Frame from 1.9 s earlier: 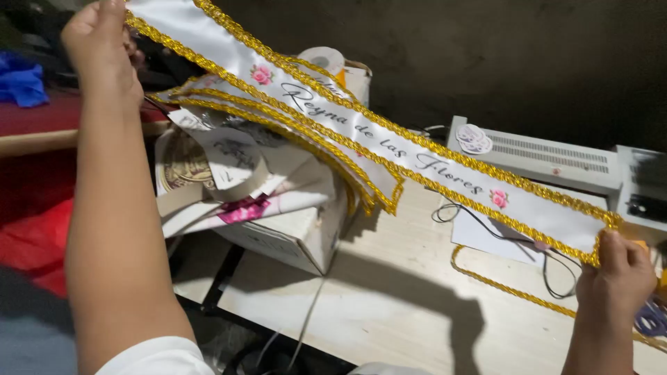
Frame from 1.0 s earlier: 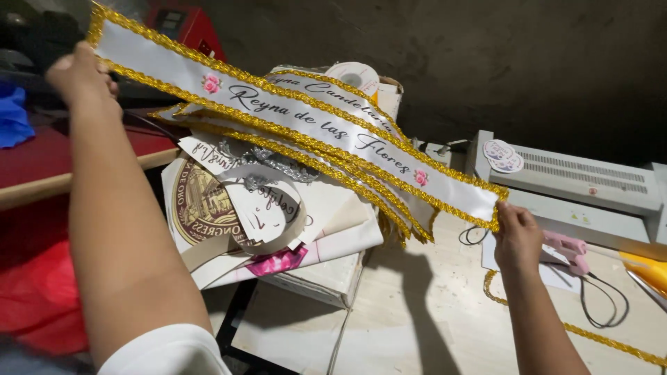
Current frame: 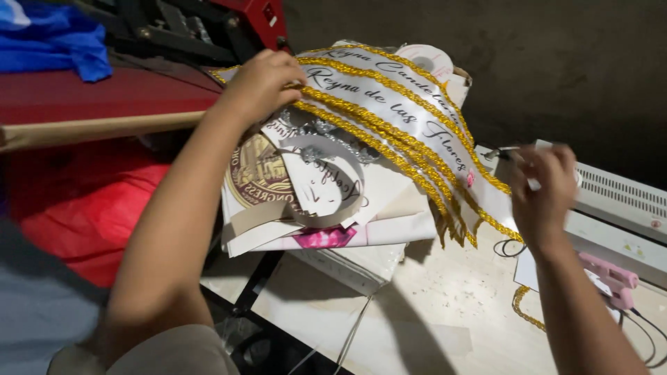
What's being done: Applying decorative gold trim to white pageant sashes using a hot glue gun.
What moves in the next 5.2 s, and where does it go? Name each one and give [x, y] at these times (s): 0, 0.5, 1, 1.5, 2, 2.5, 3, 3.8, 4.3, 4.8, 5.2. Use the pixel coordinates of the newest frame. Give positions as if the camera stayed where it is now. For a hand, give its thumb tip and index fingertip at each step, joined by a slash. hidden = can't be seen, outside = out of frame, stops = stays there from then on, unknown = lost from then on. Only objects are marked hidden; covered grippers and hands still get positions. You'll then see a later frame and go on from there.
gold-trimmed white sash, Reyna de las Flores: [388, 104] [348, 89] [467, 125] outside outside outside outside outside outside outside outside
pink hot glue gun: [611, 275] [611, 275] [611, 275] [611, 275] [611, 275] [611, 275] [611, 275] outside outside outside outside
left hand: [299, 98]/[303, 81] [317, 89]/[318, 82] [439, 135]/[444, 116] outside outside outside outside outside outside outside outside
right hand: [520, 164]/[521, 155] [356, 122]/[366, 100] [499, 142]/[509, 139] outside outside outside outside [592, 348]/[601, 346] outside outside outside

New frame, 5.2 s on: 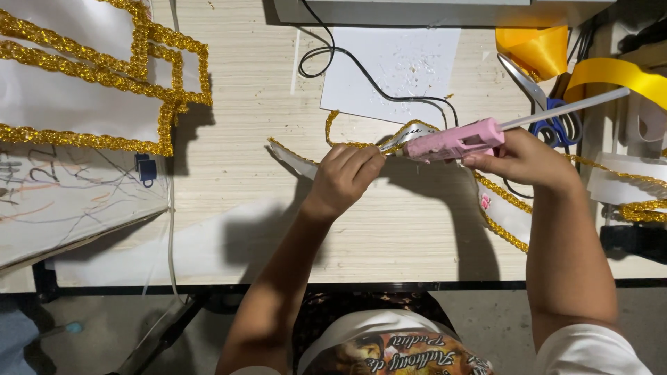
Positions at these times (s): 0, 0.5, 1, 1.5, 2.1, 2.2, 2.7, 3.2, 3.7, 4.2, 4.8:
gold-trimmed white sash, Reyna de las Flores: [415, 131] [413, 132] [413, 130] [417, 133] [416, 144] [416, 144] [415, 146] [408, 173] [408, 179] [407, 180] [401, 177]
pink hot glue gun: [456, 142] [455, 141] [455, 143] [454, 151] [503, 48] [470, 40] [440, 45] [444, 52] stops
left hand: [376, 160]/[381, 155] [379, 162]/[381, 158] [379, 160]/[380, 158] [382, 160]/[381, 156] [370, 167]/[364, 161] [368, 168]/[364, 163] [366, 171]/[363, 165] [377, 179]/[371, 173] [373, 170]/[364, 161] [376, 169]/[366, 160] [373, 162]/[360, 150]
right hand: [472, 165]/[468, 158] [469, 163]/[467, 160] [469, 166]/[466, 160] [461, 175]/[456, 161] [496, 76]/[510, 47] [467, 63]/[473, 47] [459, 78]/[472, 56] [392, 170]/[399, 168] [382, 169]/[388, 164] [380, 165]/[389, 163] [380, 161]/[391, 157]

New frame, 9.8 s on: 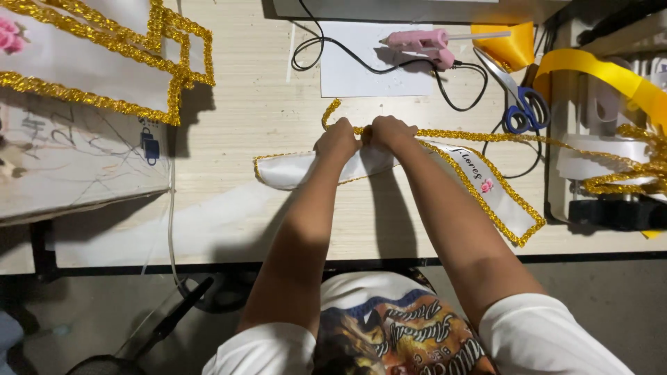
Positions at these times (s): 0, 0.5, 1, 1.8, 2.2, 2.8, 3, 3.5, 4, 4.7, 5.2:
gold-trimmed white sash, Reyna de las Flores: [386, 157] [384, 159] [416, 175] [400, 191] [400, 195] [391, 201] [395, 203] [375, 204] [344, 197] [304, 232] hidden
left hand: [360, 144]/[344, 131] [354, 160]/[351, 152] [288, 202]/[297, 198] [344, 239]/[361, 203] [346, 249]/[359, 212] [338, 261]/[353, 225] [336, 259]/[351, 224] [331, 246]/[326, 218] [305, 222]/[279, 210] [240, 216]/[212, 193] unknown
right hand: [367, 143]/[372, 139] [392, 154]/[389, 151] [439, 181]/[432, 175] [404, 215]/[408, 219] [386, 219]/[394, 226] [383, 222]/[383, 225] [390, 246]/[392, 237] [396, 297]/[412, 284] [483, 240]/[477, 233] [447, 213]/[456, 180] [510, 124]/[521, 128]

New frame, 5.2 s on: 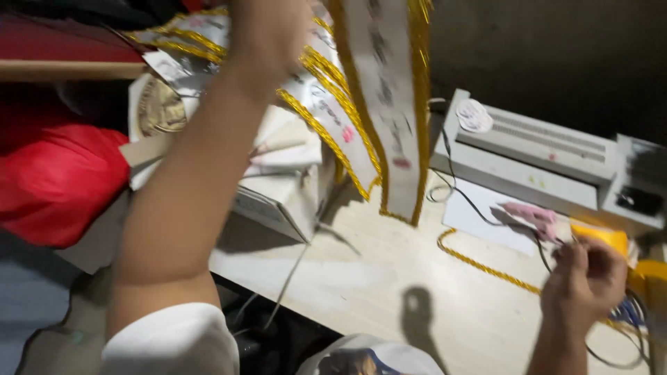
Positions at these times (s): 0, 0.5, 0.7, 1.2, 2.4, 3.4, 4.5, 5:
gold-trimmed white sash, Reyna de las Flores: [384, 68] [309, 59] [293, 58] [307, 68] [338, 169] stops
bundle of gold braided trim: [490, 269] [490, 269] [490, 269] [490, 269] [490, 269] [490, 269] outside outside
long yellow satin ribbon: [648, 273] [648, 273] [648, 273] [648, 273] [648, 273] [648, 273] [648, 273] outside
right hand: [576, 249]/[583, 253] [566, 259]/[571, 256] [518, 226]/[523, 219] [435, 174]/[433, 171] [540, 348]/[558, 329] outside outside outside

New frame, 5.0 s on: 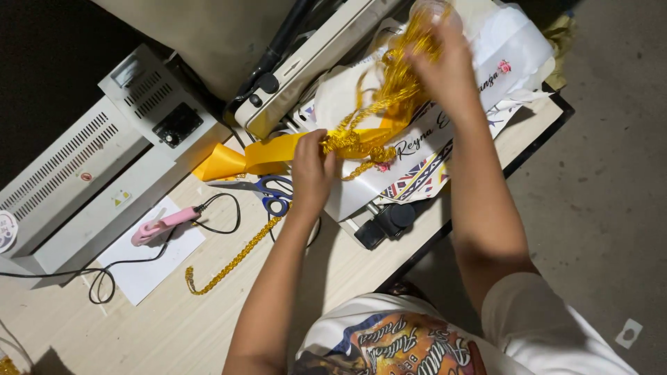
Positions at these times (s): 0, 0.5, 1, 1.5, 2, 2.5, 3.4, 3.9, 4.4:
bundle of gold braided trim: [401, 78] [391, 93] stops
untrimmed white sash, Reyna Esperanza: [443, 120] [443, 120] [445, 116] [439, 120] [399, 149] [258, 261] [258, 313] [265, 274] [247, 291]
untrimmed white sash, Reyna del Cielo: hidden hidden hidden hidden hidden [337, 206] [337, 206] [348, 184] [355, 179]
left hand: [336, 155]/[325, 133] [317, 210]/[316, 206] [341, 219]/[320, 199] [343, 225]/[339, 212] [296, 242]/[282, 225] outside outside/[148, 369] [185, 351]/[167, 345] [289, 278]/[275, 263]
right hand: [418, 50]/[436, 23] [376, 194]/[367, 183] [358, 215]/[349, 201] [347, 233]/[343, 208] [357, 215]/[341, 189] [331, 202]/[323, 197] [343, 225]/[338, 211] [377, 159]/[380, 155] [377, 155]/[382, 155]

